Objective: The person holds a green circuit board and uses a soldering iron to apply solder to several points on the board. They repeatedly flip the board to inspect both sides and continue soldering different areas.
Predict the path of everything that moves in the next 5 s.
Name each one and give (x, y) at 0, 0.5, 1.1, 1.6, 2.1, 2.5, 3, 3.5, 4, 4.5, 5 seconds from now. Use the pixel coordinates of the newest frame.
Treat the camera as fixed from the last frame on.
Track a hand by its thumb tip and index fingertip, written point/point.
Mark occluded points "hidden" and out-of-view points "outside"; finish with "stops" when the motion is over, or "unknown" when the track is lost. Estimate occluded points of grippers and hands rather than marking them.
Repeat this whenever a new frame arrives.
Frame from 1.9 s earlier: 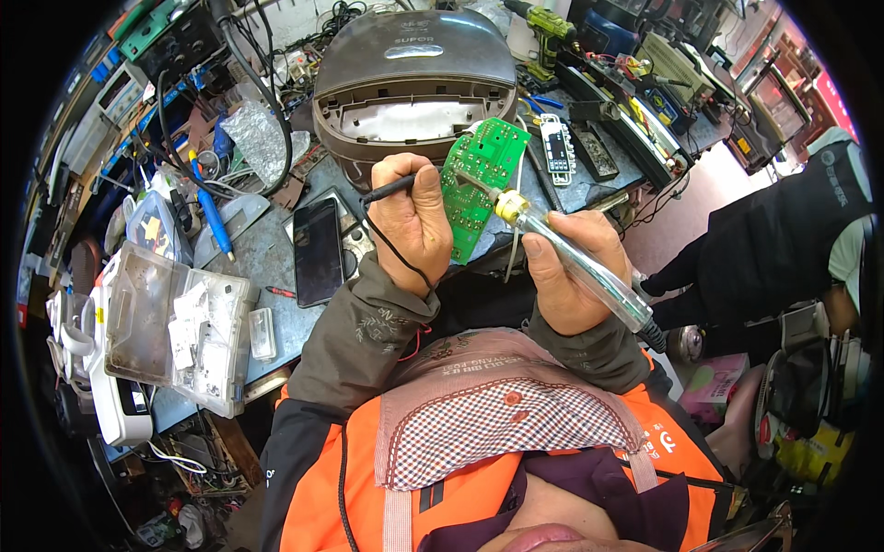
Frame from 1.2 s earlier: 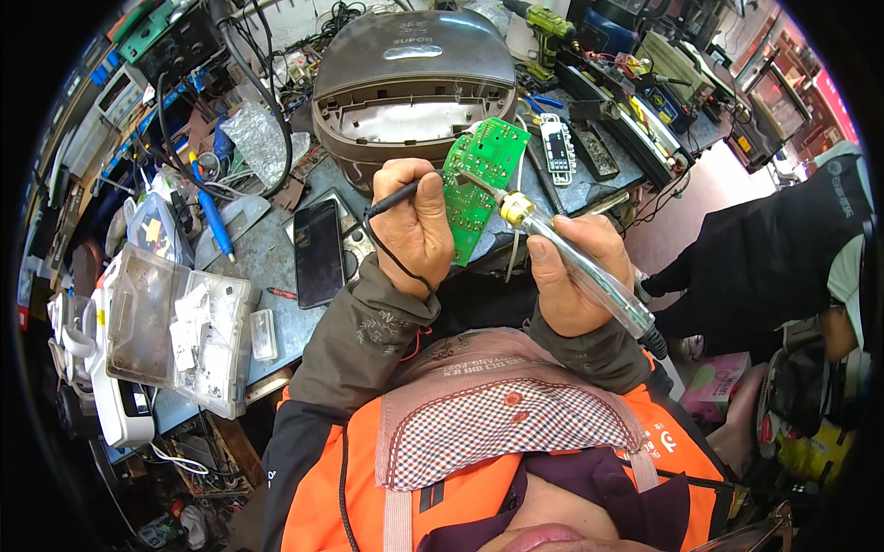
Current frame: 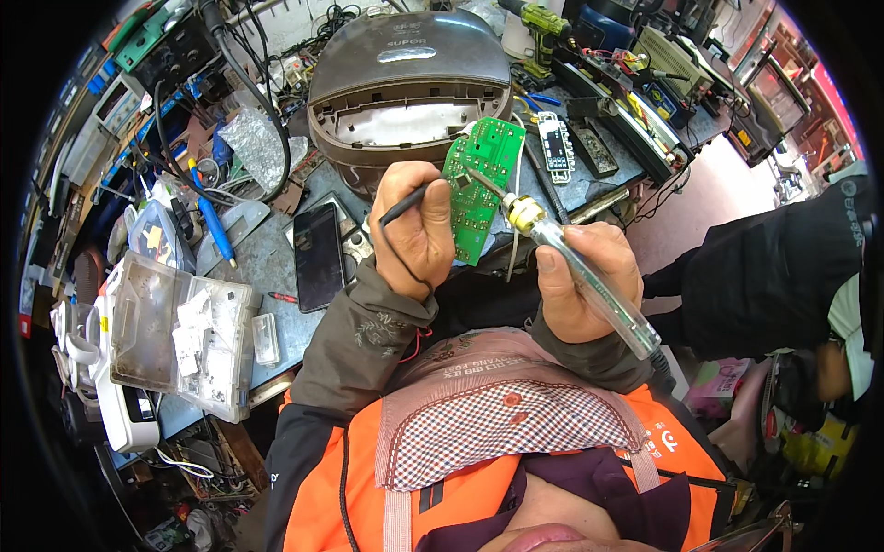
soldering iron with clear handle: (572, 262) (574, 251) (563, 248) (572, 251) (678, 166) (636, 109) (624, 111) stops
black multimeter probe: (406, 203) (396, 196) (403, 194) (413, 189) (287, 216) (280, 243) (273, 271) stops
left hand: (442, 184)/(431, 173) (433, 178)/(427, 165) (444, 174)/(432, 166) (453, 171)/(440, 168) (299, 198)/(295, 182) (224, 269)/(210, 248) (334, 431)/(320, 410) (212, 361)/(209, 356) (204, 339)/(203, 338) (176, 338)/(181, 340) (461, 298)/(466, 298)
right hand: (531, 252)/(571, 232) (532, 240)/(568, 218) (526, 239)/(559, 216) (535, 240)/(569, 219) (673, 154)/(675, 152) (617, 106)/(625, 102) (631, 203)/(632, 194) (539, 287)/(538, 277) (510, 315)/(509, 308) (496, 322)/(495, 315) (473, 315)/(477, 300)

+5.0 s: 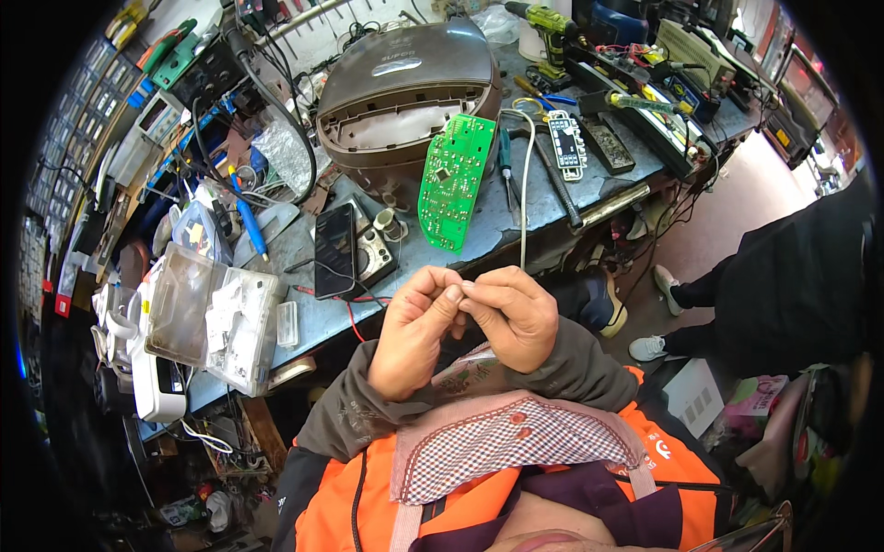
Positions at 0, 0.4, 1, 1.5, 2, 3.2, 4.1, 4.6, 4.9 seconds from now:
green circuit board: (454, 179) (454, 179) (391, 167) (396, 173) (398, 173) (403, 176) (459, 170) (470, 178) (467, 178)
tiny electronic component: (461, 288) (497, 244) (448, 151) (426, 157) (427, 159) (431, 151) hidden hidden hidden
left hand: (453, 286)/(460, 287) (467, 235)/(433, 180) (358, 176)/(407, 149) (365, 186)/(408, 155) (368, 188)/(410, 155) (373, 188)/(418, 158) (475, 222)/(442, 163) (329, 223)/(317, 205) (361, 258)/(366, 240)
right hand: (466, 304)/(466, 287) (510, 248)/(510, 239) (451, 158)/(446, 146) (430, 163)/(427, 155) (432, 162)/(430, 158) (433, 150)/(436, 152) (468, 176)/(472, 152) (486, 172)/(497, 140) (518, 169)/(534, 138)

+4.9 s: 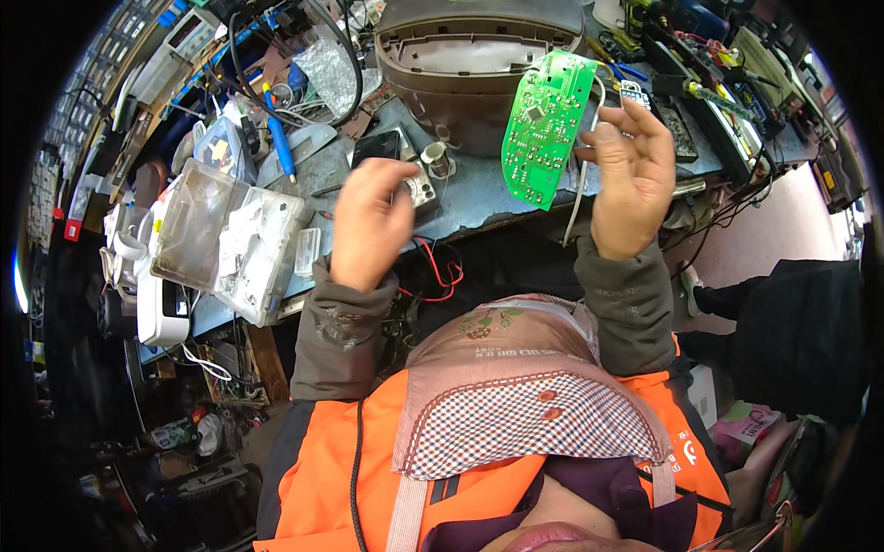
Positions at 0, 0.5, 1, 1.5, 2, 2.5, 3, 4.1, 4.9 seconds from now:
thin solder wire: hidden hidden hidden hidden hidden hidden (453, 239) (507, 250) (488, 102)
left hand: (405, 189)/(414, 171) (421, 262)/(423, 258) (422, 252)/(423, 248) (429, 244)/(440, 229) (418, 241)/(423, 230) (446, 241)/(444, 227) (435, 236)/(449, 218) (440, 247)/(482, 204) (461, 121)/(470, 129)
right hand: (599, 130)/(620, 104) (583, 203)/(579, 197) (499, 264)/(497, 256) (470, 280)/(471, 261) (469, 281)/(468, 265) (442, 256)/(438, 261) (467, 240)/(464, 249) (536, 274)/(534, 279) (723, 77)/(723, 86)

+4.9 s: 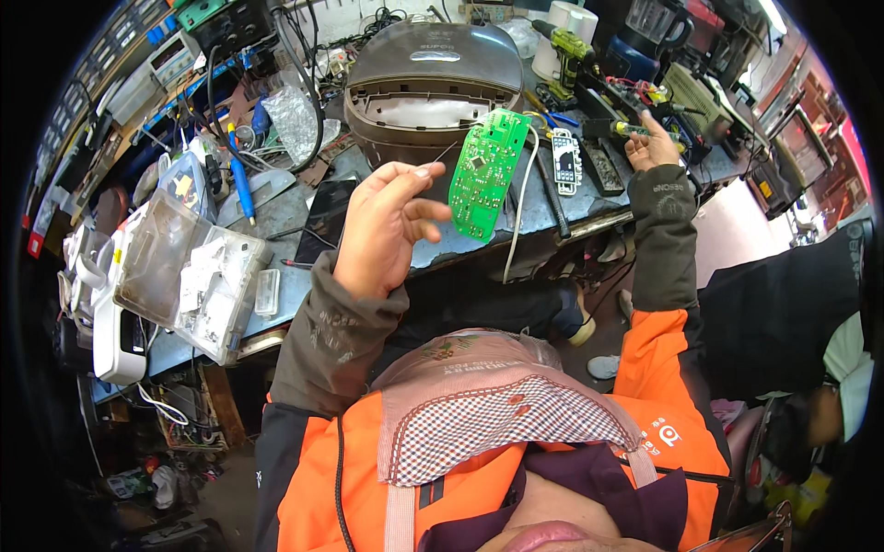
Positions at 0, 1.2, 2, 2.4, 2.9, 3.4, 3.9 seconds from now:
soldering iron with clear handle: (637, 131) (582, 149) (575, 146) (576, 146) (577, 147) stops
thin solder wire: (445, 152) (466, 147) stops
left hand: (421, 168)/(428, 175) (447, 166)/(458, 164) (449, 162)/(468, 155) (454, 167)/(464, 166) (461, 169)/(474, 157) (464, 172)/(476, 157) (458, 169)/(474, 153)
right hand: (652, 118)/(652, 126) (572, 144)/(587, 131) (564, 143)/(573, 131) (565, 145)/(573, 133) (564, 144)/(574, 132) (565, 146)/(574, 134) (574, 145)/(583, 133)

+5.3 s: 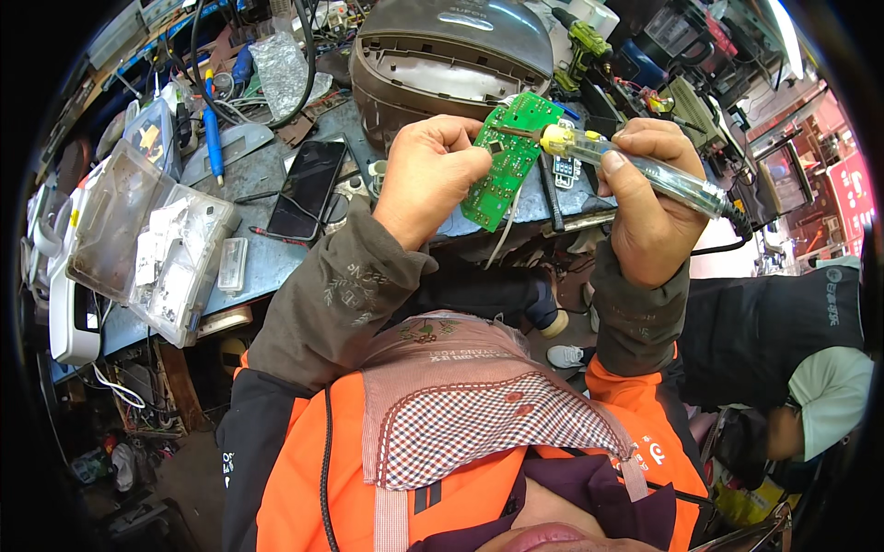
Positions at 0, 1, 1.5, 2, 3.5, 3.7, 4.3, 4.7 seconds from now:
left hand: (483, 162)/(466, 176) (477, 164)/(460, 177) (478, 161)/(472, 170) (476, 162)/(463, 172) (476, 159)/(483, 148) (476, 159)/(483, 147) (477, 160)/(481, 148) (477, 160)/(474, 154)

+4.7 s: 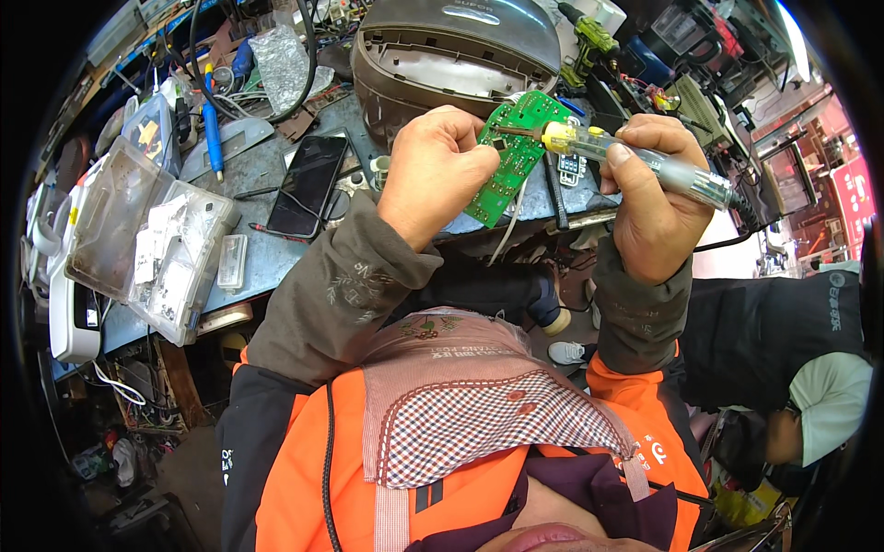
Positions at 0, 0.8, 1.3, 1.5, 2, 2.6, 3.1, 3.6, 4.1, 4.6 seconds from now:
soldering iron with clear handle: (624, 156) (688, 176) (668, 160) (663, 153) (658, 146) (663, 148) (684, 188) (592, 163) (636, 166) (635, 123)
thin solder wire: (489, 126) (474, 222) (467, 271) (469, 278) (475, 276) (470, 287) (470, 287) (470, 287) hidden hidden
left hand: (482, 156)/(479, 150) (421, 235)/(413, 244) (450, 286)/(443, 285) (451, 293)/(443, 291) (452, 283)/(445, 281) (437, 196)/(443, 188) (461, 133)/(490, 131) (464, 126)/(502, 125) (477, 136)/(510, 129) (474, 135)/(506, 131)
right hand: (617, 151)/(625, 138) (706, 178)/(708, 174) (677, 152)/(678, 154) (674, 147)/(676, 149) (665, 138)/(667, 139) (672, 144)/(672, 146) (668, 194)/(683, 185) (513, 183)/(579, 148) (623, 220)/(656, 173) (644, 120)/(634, 98)

